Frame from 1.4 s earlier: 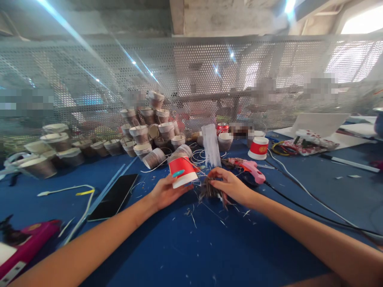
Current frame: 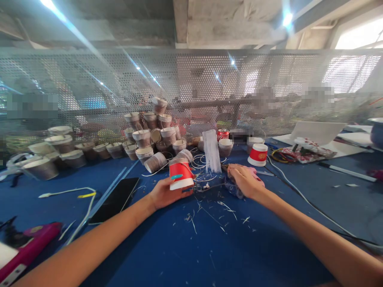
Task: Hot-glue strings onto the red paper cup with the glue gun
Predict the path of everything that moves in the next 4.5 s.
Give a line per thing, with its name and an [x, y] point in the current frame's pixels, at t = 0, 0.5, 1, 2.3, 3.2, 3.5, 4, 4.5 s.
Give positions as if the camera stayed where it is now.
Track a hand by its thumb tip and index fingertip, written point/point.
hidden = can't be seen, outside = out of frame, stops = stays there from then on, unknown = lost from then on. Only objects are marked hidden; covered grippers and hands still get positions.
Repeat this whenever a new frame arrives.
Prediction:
red paper cup with white rim: [181, 174] [183, 178] [186, 180] [190, 180] [191, 180] [190, 180] [193, 184] [193, 185]
pink hot glue gun: [251, 172] [251, 172] [246, 171] [223, 167] [231, 162] [245, 170] [250, 173] [250, 173]
bundle of brown string: [227, 183] [219, 186] [219, 186] [219, 186] [219, 186] [219, 186] hidden hidden
left hand: [174, 180]/[188, 171] [177, 185]/[190, 171] [180, 189]/[194, 173] [190, 190]/[195, 173] [188, 189]/[196, 175] [188, 189]/[195, 176] [191, 194]/[201, 181] [191, 194]/[200, 177]
right hand: [230, 168]/[232, 178] [223, 170]/[216, 172] [242, 174]/[248, 179] [220, 179]/[230, 178] [229, 171]/[235, 168] [245, 169]/[250, 164] [212, 207]/[204, 196] [220, 184]/[216, 181]

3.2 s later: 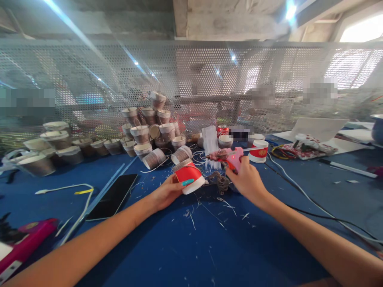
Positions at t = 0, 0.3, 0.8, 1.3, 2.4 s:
pink hot glue gun: [231, 158] [245, 166] [251, 169] stops
left hand: [186, 185]/[195, 171] [186, 185]/[194, 172] [189, 190]/[200, 177] [189, 190]/[199, 173] [186, 193]/[196, 176]
right hand: [229, 167]/[235, 164] [245, 166]/[250, 160] [211, 203]/[202, 192] [219, 180]/[215, 177] [218, 178]/[215, 178]

